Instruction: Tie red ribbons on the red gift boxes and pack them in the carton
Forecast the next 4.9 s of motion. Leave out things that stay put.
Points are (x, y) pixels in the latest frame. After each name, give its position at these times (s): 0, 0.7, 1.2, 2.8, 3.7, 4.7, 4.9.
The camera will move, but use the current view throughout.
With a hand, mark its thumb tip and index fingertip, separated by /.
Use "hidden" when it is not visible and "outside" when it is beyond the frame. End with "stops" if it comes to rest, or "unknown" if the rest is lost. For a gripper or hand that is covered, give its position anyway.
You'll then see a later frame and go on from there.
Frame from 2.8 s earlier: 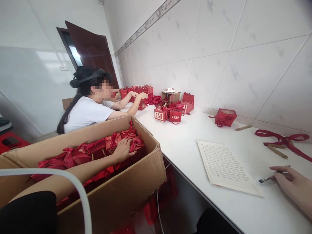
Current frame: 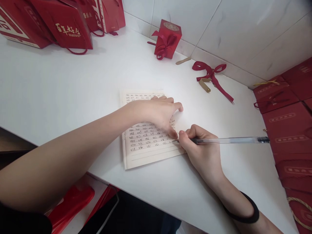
red gift box with ribbon bow: (168, 40) (168, 40) (168, 40) (173, 25) (236, 83) (216, 116) (220, 115)
clear pen with black grip: (222, 140) (223, 142) (264, 126) (277, 124) hidden hidden hidden
left hand: (171, 132)/(181, 113) (172, 130)/(182, 114) (173, 103)/(174, 101) (172, 30)/(162, 34) (232, 76)/(223, 81) (220, 84)/(213, 74) (212, 95)/(209, 77)
right hand: (181, 134)/(192, 147) (182, 135)/(195, 146) (207, 112)/(210, 127) (195, 108)/(200, 119) (213, 113)/(246, 88) (213, 134)/(214, 113) (240, 130)/(234, 102)

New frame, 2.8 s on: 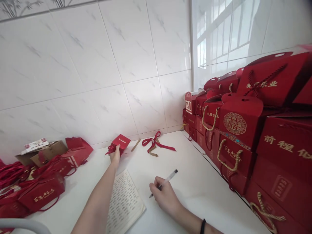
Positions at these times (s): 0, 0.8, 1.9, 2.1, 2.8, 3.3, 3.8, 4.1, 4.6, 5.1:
red gift box with ribbon bow: (120, 144) (145, 169) (150, 191) (152, 188) (152, 193) (153, 196) (154, 196) (155, 201) (154, 204) (154, 207)
clear pen with black grip: (164, 183) hidden (155, 230) (155, 230) (155, 230) hidden hidden hidden hidden hidden
left hand: (121, 145)/(117, 148) (139, 170)/(146, 165) (137, 178)/(140, 166) (144, 178)/(140, 167) (145, 181)/(142, 176) (146, 191)/(144, 182) (143, 187)/(142, 194) (144, 186)/(143, 192) (143, 184)/(146, 189) (140, 181)/(140, 195)
right hand: (150, 185)/(156, 192) (160, 181)/(147, 172) (163, 204)/(154, 186) (166, 191)/(156, 173) (165, 175)/(178, 185) (164, 183)/(170, 189) (163, 180)/(171, 189) (165, 177)/(167, 184) (165, 176)/(164, 183) (165, 175)/(165, 183)

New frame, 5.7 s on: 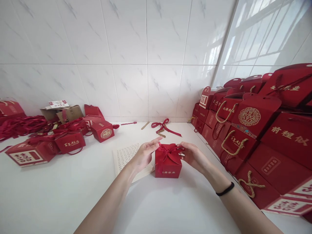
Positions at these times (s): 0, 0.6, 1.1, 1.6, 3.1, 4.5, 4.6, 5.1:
red gift box with ribbon bow: (168, 161) (167, 162) (167, 162) (169, 161) (170, 164) (167, 169) (167, 169) (167, 172)
left hand: (161, 144)/(163, 149) (158, 146)/(159, 144) (157, 146)/(157, 145) (158, 155)/(162, 144) (163, 150)/(160, 153) (169, 162)/(169, 160) (169, 164)/(170, 162) (166, 156)/(170, 156)

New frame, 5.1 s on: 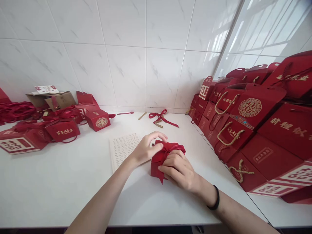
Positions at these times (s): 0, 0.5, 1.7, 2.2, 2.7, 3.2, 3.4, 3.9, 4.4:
red gift box with ribbon bow: (163, 161) (164, 161) (168, 162) (168, 162) (168, 161) (167, 162) (167, 162) (169, 163) (169, 164)
left hand: (162, 145)/(166, 145) (167, 152)/(165, 155) (169, 151)/(167, 154) (169, 151)/(167, 154) (168, 151)/(169, 150) (170, 146)/(166, 151) (169, 145)/(165, 150) (171, 147)/(166, 152) (172, 149)/(166, 153)
right hand: (167, 167)/(159, 169) (163, 167)/(159, 171) (176, 141)/(181, 149) (177, 140)/(186, 149) (180, 157)/(185, 162) (178, 161)/(190, 165) (179, 168)/(190, 171) (180, 144)/(182, 148) (176, 148)/(182, 148)

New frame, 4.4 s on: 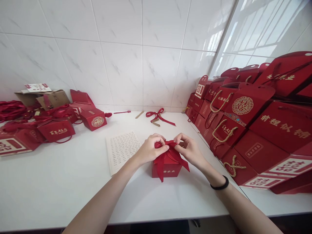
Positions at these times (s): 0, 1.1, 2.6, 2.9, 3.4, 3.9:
left hand: (169, 146)/(164, 151) (168, 148)/(164, 150) (160, 141)/(158, 143) (158, 148)/(157, 146) (157, 142)/(157, 141) (156, 143)/(157, 150)
right hand: (174, 146)/(179, 146) (176, 145)/(178, 147) (174, 145)/(183, 153) stops

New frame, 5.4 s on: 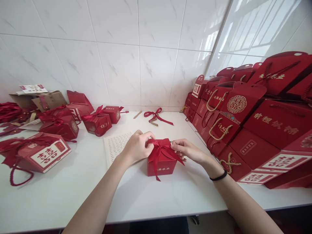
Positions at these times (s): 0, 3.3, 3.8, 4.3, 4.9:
clear pen with black grip: hidden (161, 147) (158, 145) (157, 153) (161, 141)

